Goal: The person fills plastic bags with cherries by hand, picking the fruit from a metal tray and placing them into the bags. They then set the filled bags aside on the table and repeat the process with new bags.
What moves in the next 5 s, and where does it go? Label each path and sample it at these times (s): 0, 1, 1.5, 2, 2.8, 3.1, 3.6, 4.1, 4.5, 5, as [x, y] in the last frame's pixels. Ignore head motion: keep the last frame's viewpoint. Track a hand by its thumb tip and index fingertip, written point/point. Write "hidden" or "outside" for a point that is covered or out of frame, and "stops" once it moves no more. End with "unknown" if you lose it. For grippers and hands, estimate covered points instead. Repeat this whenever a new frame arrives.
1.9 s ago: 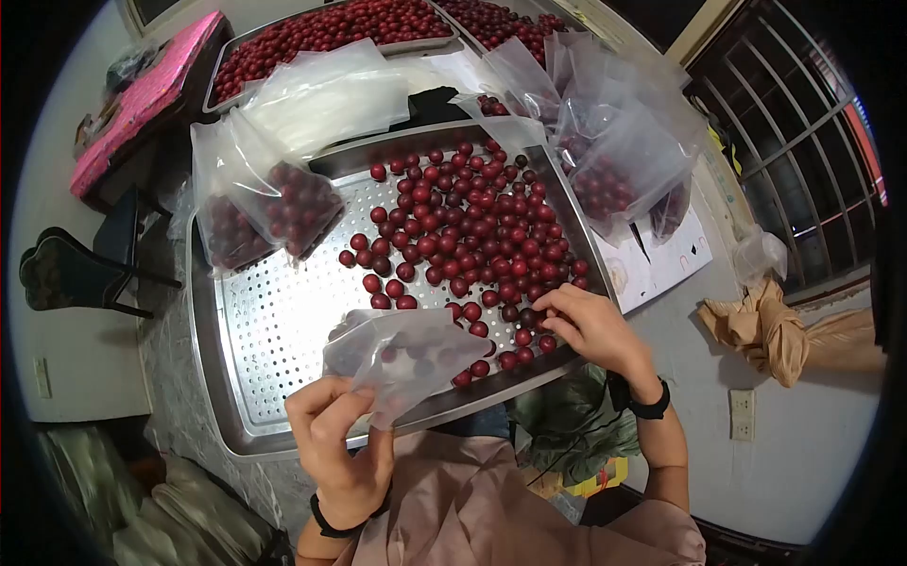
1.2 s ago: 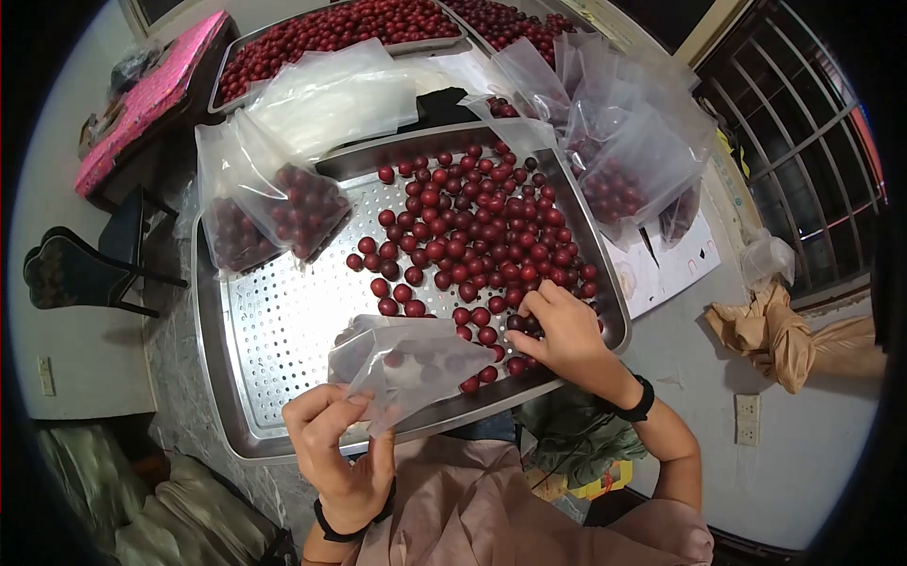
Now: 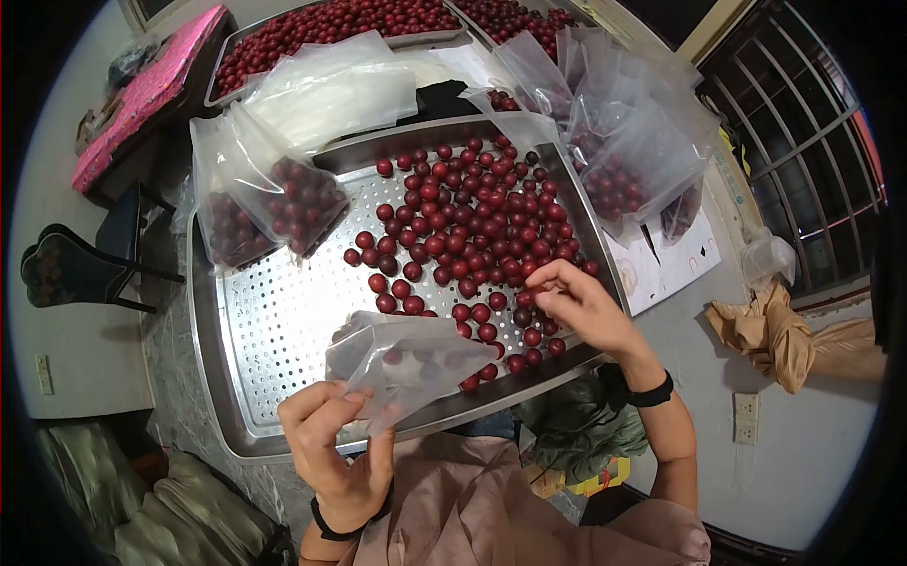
clear plastic bag partly filled with cherries: [405, 362] [386, 378] [370, 387] [365, 389] [393, 386] [404, 384] [411, 380] stops
handful of red cherries: [558, 291] [480, 378] [428, 397] hidden hidden hidden hidden hidden hidden hidden
handful of red cherries: hidden hidden hidden hidden hidden hidden hidden [615, 290] [607, 302] [604, 305]
left hand: [375, 410]/[351, 395] [438, 444]/[456, 430] [453, 458]/[478, 445] [448, 459]/[462, 444] [421, 454]/[438, 438] [411, 439]/[419, 439] [414, 435]/[418, 431] [408, 430]/[415, 428] stops
right hand: [539, 300]/[530, 286] [489, 413]/[450, 373] [442, 412]/[396, 381] [383, 412]/[359, 368] [523, 363]/[480, 360] [563, 302]/[550, 288] [539, 305]/[529, 292] [611, 294]/[599, 275] [599, 307]/[597, 297] [599, 312]/[598, 303]

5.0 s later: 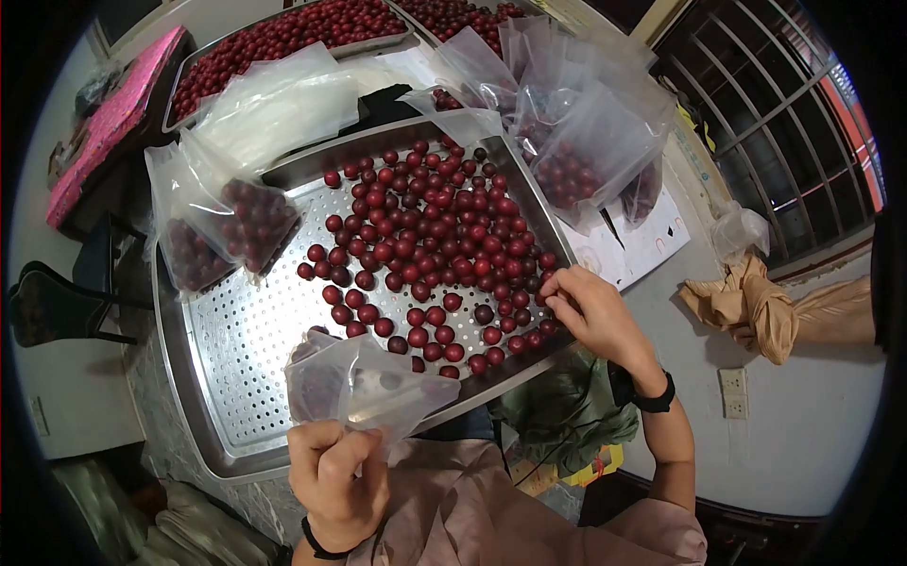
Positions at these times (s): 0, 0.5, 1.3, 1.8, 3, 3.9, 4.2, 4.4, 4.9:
clear plastic bag partly filled with cherries: [364, 388] [365, 387] [364, 386] [338, 393] [319, 398] [345, 396] [351, 393] [354, 391] [359, 390]
handful of red cherries: [561, 296] [564, 298] [568, 303] [443, 391] hidden hidden hidden hidden hidden
handful of red cherries: hidden hidden hidden hidden hidden hidden hidden [532, 321] [586, 304]
left hand: [361, 439]/[363, 435] [370, 439]/[368, 433] [368, 439]/[364, 437] [400, 462]/[404, 441] [403, 467]/[406, 454] [376, 445]/[372, 451] [380, 444]/[376, 444] stops
right hand: [556, 304]/[555, 294] [524, 310]/[504, 300] [570, 286]/[545, 288] [444, 429]/[407, 402] [331, 414]/[318, 382] [517, 336]/[508, 323] [510, 337]/[509, 316] [519, 334]/[519, 315] [583, 316]/[570, 302]

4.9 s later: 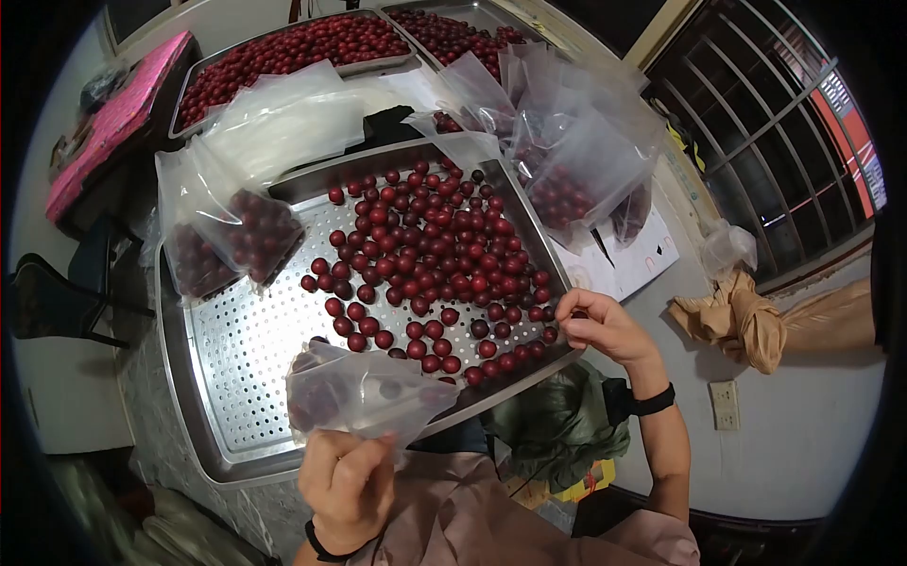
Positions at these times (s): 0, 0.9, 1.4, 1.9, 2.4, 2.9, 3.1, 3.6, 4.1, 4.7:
clear plastic bag partly filled with cherries: [366, 393] [354, 396] [327, 406] [326, 408] [330, 409] [327, 406] [324, 408] [326, 407] [342, 408] [365, 400]
handful of red cherries: [577, 317] [529, 342] [420, 401] [380, 411] [370, 405] [381, 418] [370, 423] hidden hidden hidden
left hand: [385, 441]/[383, 443] [385, 447]/[387, 441] [405, 471]/[410, 452] [409, 471]/[414, 455] [423, 477]/[426, 462] [419, 477]/[423, 461] [416, 481]/[418, 466] [415, 479]/[422, 464] [390, 461]/[394, 461] [385, 445]/[385, 447]
right hand: [574, 328]/[562, 316] [512, 362]/[508, 344] [433, 406]/[404, 375] [382, 418]/[366, 395] [366, 412]/[359, 397] [342, 396]/[350, 376] [321, 405]/[342, 365] [335, 397]/[344, 366] [390, 423]/[361, 405] [566, 317]/[555, 302]

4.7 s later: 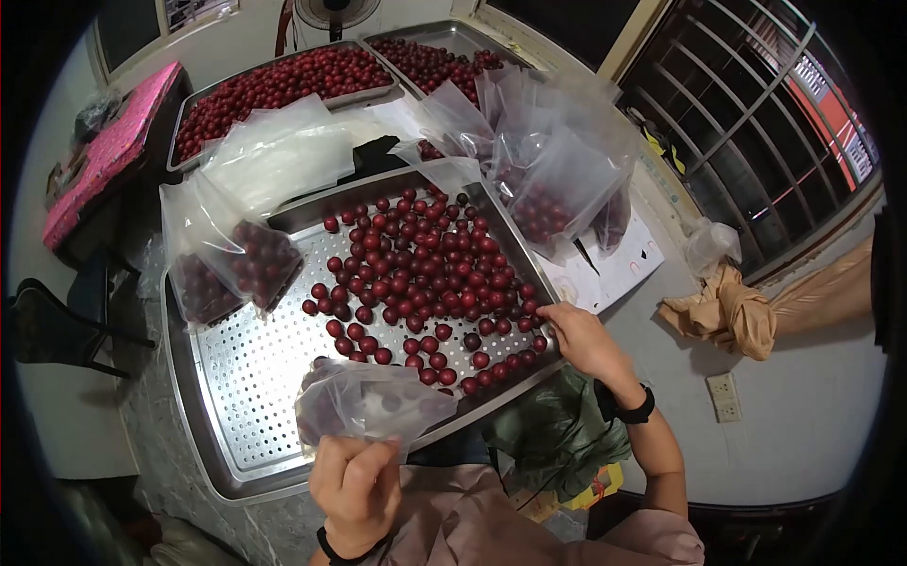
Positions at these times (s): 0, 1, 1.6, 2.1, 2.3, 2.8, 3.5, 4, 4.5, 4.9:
clear plastic bag partly filled with cherries: [368, 405] [371, 402] [369, 402] [358, 403] [346, 406] [335, 415] [323, 422] [325, 423] [326, 422] [358, 409]
handful of red cherries: hidden hidden [549, 329] [525, 333] [529, 339] [411, 411] [351, 413] [343, 413] hidden hidden
left hand: [389, 447]/[388, 445] [391, 446]/[388, 447] [394, 444]/[389, 446] [395, 450]/[395, 446] [400, 459]/[403, 447] [411, 471]/[418, 454] [414, 480]/[412, 461] [413, 481]/[415, 460] [398, 477]/[404, 463] [388, 461]/[388, 449]
right hand: [553, 325]/[542, 311] [531, 339]/[538, 322] [556, 316]/[543, 319] [519, 345]/[529, 327] [515, 352]/[517, 338] [423, 422]/[387, 393] [351, 433]/[331, 413] [348, 434]/[327, 410] [348, 436]/[319, 417] [441, 416]/[411, 404]

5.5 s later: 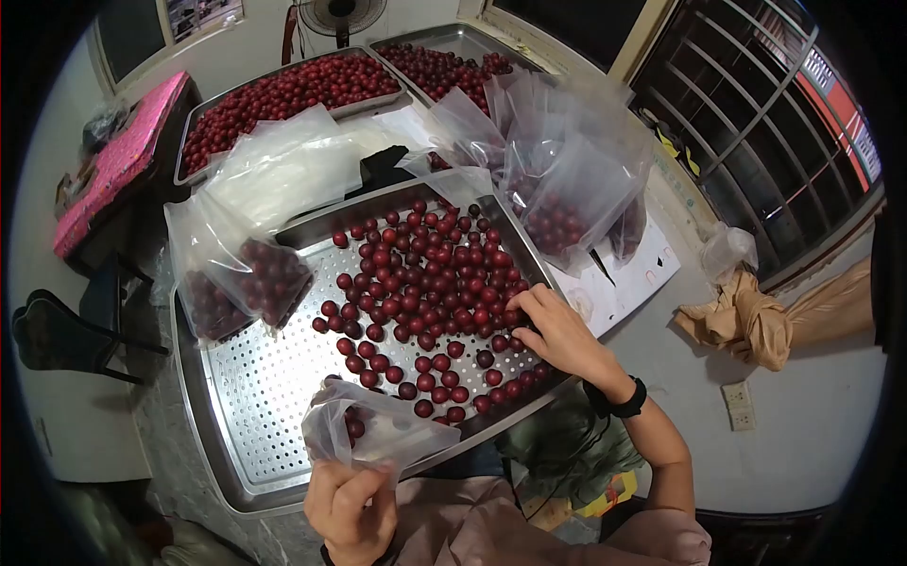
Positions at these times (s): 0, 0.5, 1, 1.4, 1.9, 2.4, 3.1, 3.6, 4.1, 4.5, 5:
clear plastic bag partly filled with cherries: [373, 430] [376, 430] [376, 429] [377, 429] [374, 431] [344, 437] [336, 446] [333, 448] [338, 444] [345, 442] [360, 441]
handful of red cherries: hidden [532, 339] [562, 324] [544, 344] [513, 378] [467, 424] [413, 457] [376, 441] hidden hidden hidden
left hand: [382, 471]/[376, 474] [381, 470]/[379, 473] [381, 470]/[379, 473] [382, 473]/[380, 476] [383, 475]/[384, 475] [410, 495]/[415, 477] [418, 500]/[419, 488] [417, 502]/[417, 489] [420, 500]/[423, 488] [405, 499]/[412, 492] [402, 486]/[399, 482]
right hand: [521, 332]/[518, 307] [533, 352]/[534, 333] [561, 327]/[552, 309] [524, 329]/[511, 317] [510, 331]/[502, 317] [481, 437]/[447, 417] [425, 472]/[387, 425] [371, 447]/[353, 425] [360, 440]/[352, 413] [364, 448]/[334, 420] [487, 376]/[464, 370]

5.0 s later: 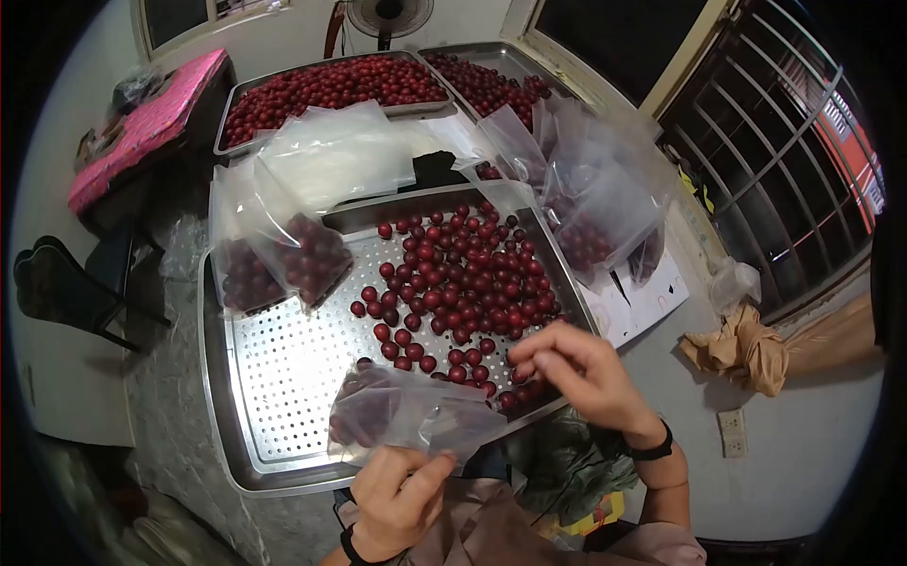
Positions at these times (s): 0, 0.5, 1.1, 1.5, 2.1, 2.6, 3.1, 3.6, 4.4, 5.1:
clear plastic bag partly filled with cherries: [410, 416] [413, 414] [414, 413] [413, 411] [385, 416] [385, 415] [375, 419] [375, 423] [366, 429] [367, 430]
handful of red cherries: hidden hidden hidden hidden hidden hidden [525, 382] [478, 428] [435, 422] [395, 430]
left hand: [444, 464]/[448, 456] [441, 463]/[447, 457] [443, 459]/[447, 463] [443, 460]/[446, 461] [442, 473]/[456, 453] [442, 481]/[457, 460] [452, 479]/[461, 460] [456, 483]/[465, 467] [447, 489]/[456, 469] [449, 494]/[453, 480]
right hand: [539, 359]/[518, 353] [516, 325]/[521, 308] [561, 315]/[551, 305] [508, 333]/[508, 307] [509, 325]/[508, 312] [503, 340]/[488, 325] [533, 386]/[521, 370] [478, 445]/[459, 416] [447, 433]/[420, 407] [386, 440]/[370, 414]

